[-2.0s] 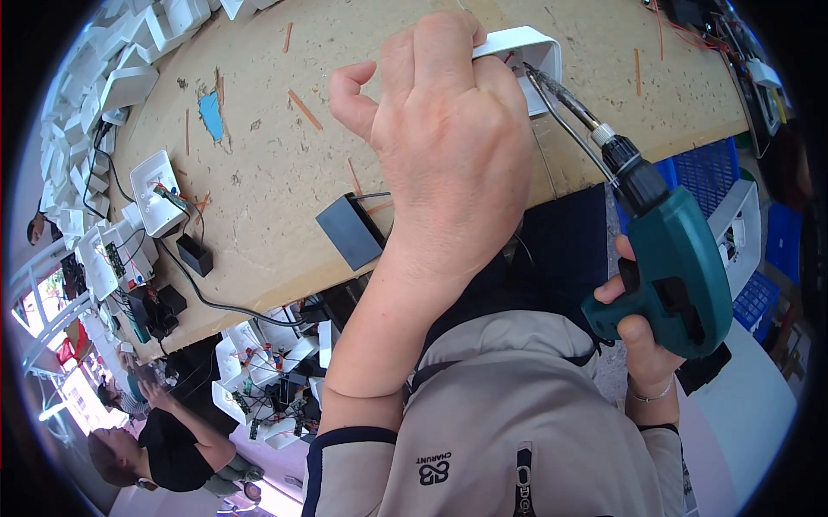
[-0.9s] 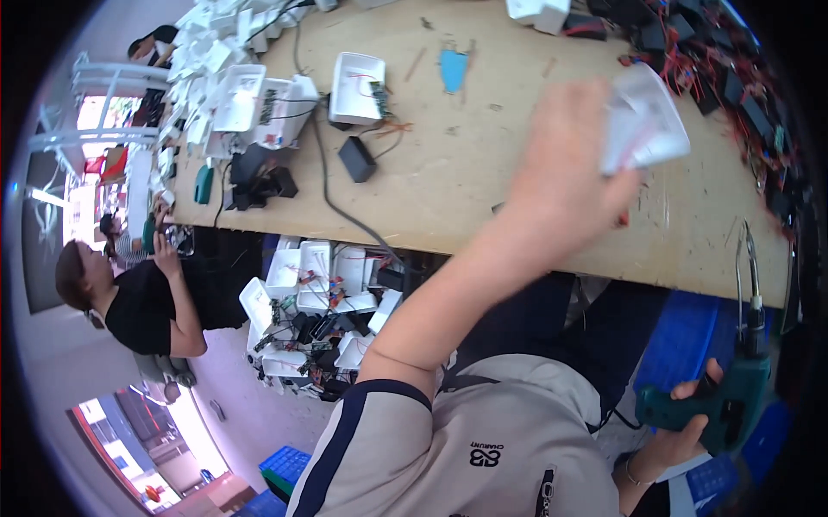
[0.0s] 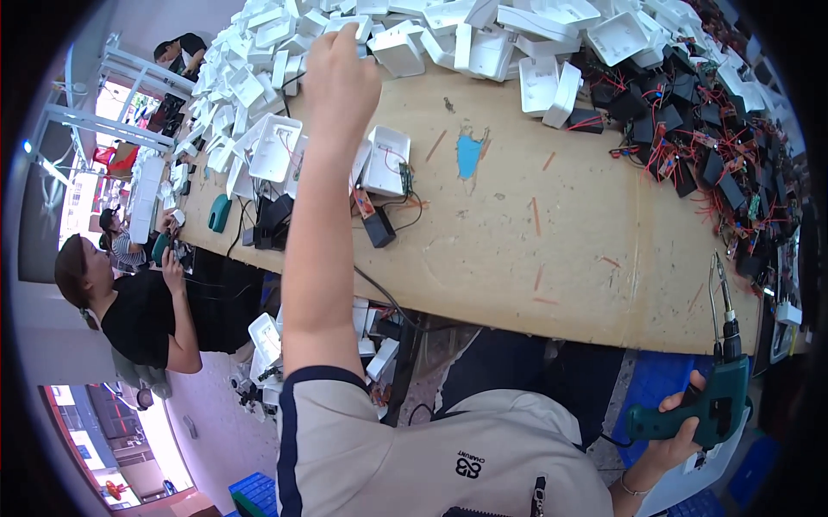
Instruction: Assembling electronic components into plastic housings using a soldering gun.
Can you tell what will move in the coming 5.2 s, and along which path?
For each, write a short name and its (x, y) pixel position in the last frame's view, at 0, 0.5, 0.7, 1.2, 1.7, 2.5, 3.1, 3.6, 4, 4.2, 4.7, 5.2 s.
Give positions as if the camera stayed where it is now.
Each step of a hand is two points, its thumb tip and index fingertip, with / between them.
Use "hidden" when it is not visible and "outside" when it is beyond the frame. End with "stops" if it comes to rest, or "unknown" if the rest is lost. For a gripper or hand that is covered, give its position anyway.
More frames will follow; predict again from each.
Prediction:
green soldering gun: (718, 394) (729, 362) (734, 365) (744, 394) (744, 403) (733, 420) (719, 411) (726, 374) (711, 337) (710, 327) (717, 413) (675, 414)
white plastic housing: (347, 30) (413, 36) (595, 204) (628, 266) (628, 266) (628, 266) (628, 266) (628, 266) (628, 266) (628, 266) (628, 266) (636, 266)
black module with wired circuit board: hidden hidden hidden hidden hidden (463, 167) (425, 199) (459, 216) (506, 262) (511, 269) (520, 274) (529, 273)
left hand: (365, 60)/(349, 35) (400, 25)/(401, 16) (579, 174)/(588, 157) (629, 123)/(674, 104) (681, 147)/(679, 114) (470, 146)/(486, 142) (487, 223)/(486, 210) (547, 270)/(551, 253) (598, 300)/(607, 292) (606, 302)/(614, 296) (607, 308)/(616, 302) (629, 274)/(636, 266)
right hand: (695, 419)/(713, 378) (710, 388)/(721, 348) (717, 394)/(728, 353) (726, 417)/(741, 380) (728, 420)/(741, 388) (709, 440)/(733, 399) (691, 440)/(718, 388) (700, 409)/(715, 355) (703, 369)/(697, 318) (705, 357)/(697, 308) (688, 442)/(705, 388) (644, 440)/(663, 401)

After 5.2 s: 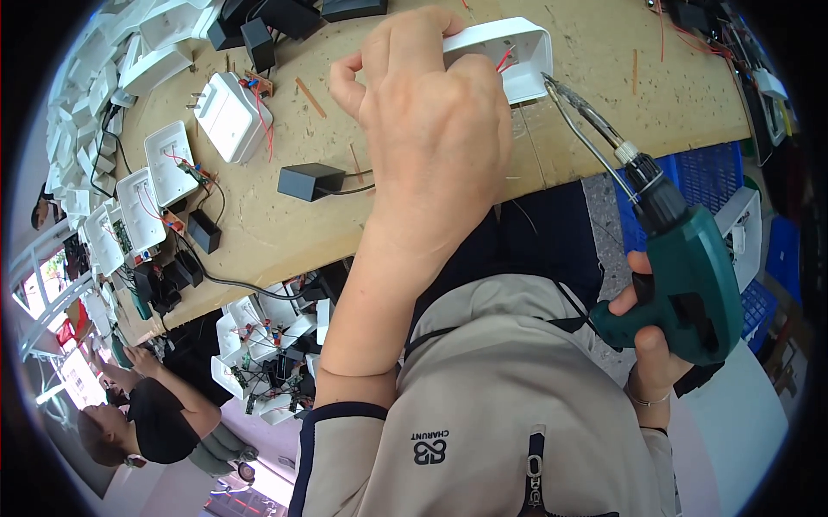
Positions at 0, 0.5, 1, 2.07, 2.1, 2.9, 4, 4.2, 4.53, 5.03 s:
green soldering gun: (686, 271) (677, 256) (671, 235) (666, 233) (666, 233) (668, 232) (669, 235) (669, 236) (667, 231) (672, 243)
right hand: (647, 334)/(660, 247) (636, 315)/(651, 232) (624, 298)/(644, 218) (615, 294)/(636, 235) (614, 293)/(636, 235) (618, 296)/(648, 214) (619, 299)/(650, 217) (620, 301)/(651, 217) (616, 293)/(645, 214) (625, 304)/(655, 220)

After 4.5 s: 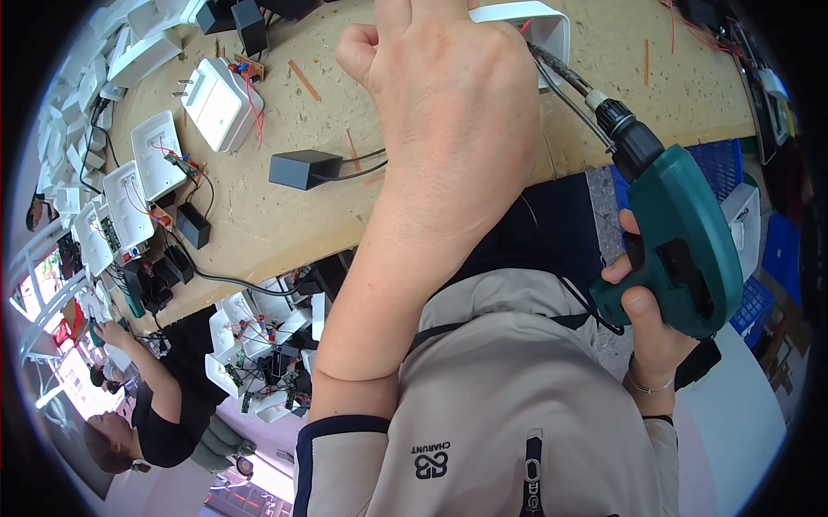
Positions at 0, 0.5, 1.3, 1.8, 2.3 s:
green soldering gun: (681, 227) (685, 240) (713, 280) (722, 278) (722, 283)
white plastic housing: (511, 45) (510, 47) (505, 47) (486, 45) (486, 45)
left hand: (508, 59)/(496, 53) (509, 58)/(496, 55) (504, 62)/(492, 57) (513, 117)/(525, 82) (505, 113)/(528, 83)
right hand: (630, 292)/(656, 208) (638, 303)/(666, 215) (664, 352)/(683, 247) (677, 339)/(695, 241) (674, 345)/(696, 244)

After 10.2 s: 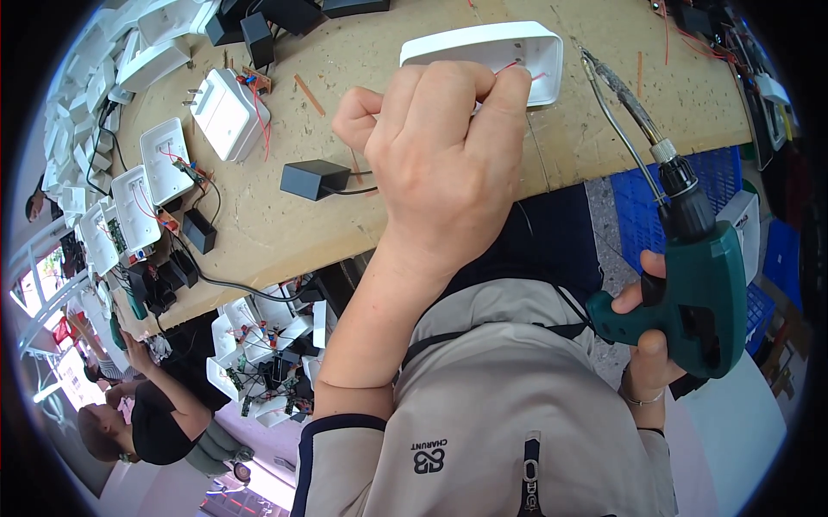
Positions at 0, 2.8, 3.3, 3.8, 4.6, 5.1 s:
green soldering gun: (701, 284) (674, 263) (697, 282) (706, 279) (730, 254) (726, 258)
white plastic housing: (483, 62) (508, 65) (503, 64) (504, 65) (74, 247) (100, 239)
black module with wired circuit board: (314, 180) (319, 178) (317, 178) (316, 178) (227, 279) (179, 273)
left hand: (505, 96)/(513, 82) (516, 33)/(514, 40) (510, 29)/(511, 40) (517, 34)/(515, 39) (95, 256)/(81, 233) (107, 208)/(73, 256)
right hand: (650, 342)/(670, 250) (614, 328)/(646, 241) (636, 339)/(658, 247) (649, 344)/(677, 245) (698, 301)/(709, 226) (688, 296)/(708, 221)

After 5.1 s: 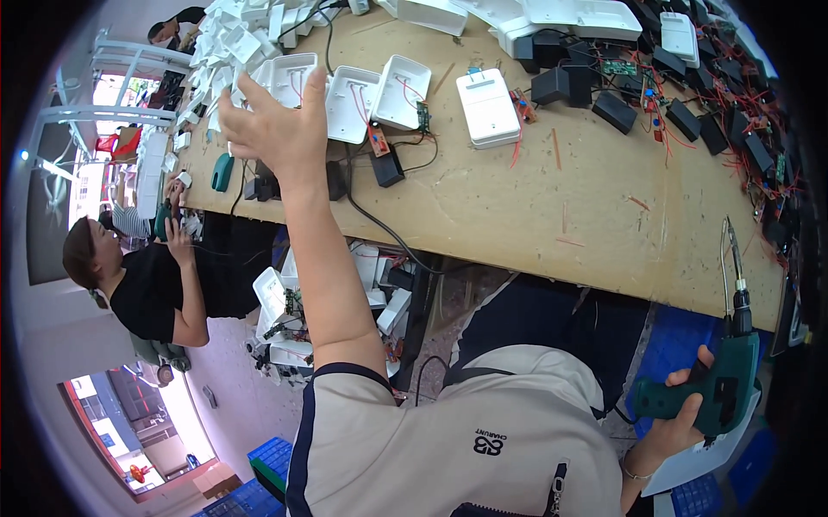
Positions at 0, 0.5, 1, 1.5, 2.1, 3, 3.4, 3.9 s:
green soldering gun: (727, 377) (729, 378) (728, 375) (729, 381) (729, 379) (735, 366) (739, 312) (714, 270)
white plastic housing: (488, 107) (470, 95) (471, 95) (650, 228) (645, 222) stops
black module with wired circuit board: hidden (513, 136) (513, 136) (513, 136) (529, 130) (552, 121) (541, 115) (508, 177)
left hand: (318, 75)/(246, 78) (491, 121)/(444, 69) (478, 100)/(444, 77) (641, 216)/(629, 211) (554, 153)/(545, 142) (562, 242)/(577, 227) (557, 193)/(564, 187) (576, 230)/(602, 220)
right hand: (700, 391)/(724, 355) (703, 391)/(726, 356) (703, 390)/(726, 354) (705, 391)/(729, 357) (704, 391)/(726, 358) (708, 399)/(722, 349) (726, 351)/(728, 282) (718, 298)/(701, 234)

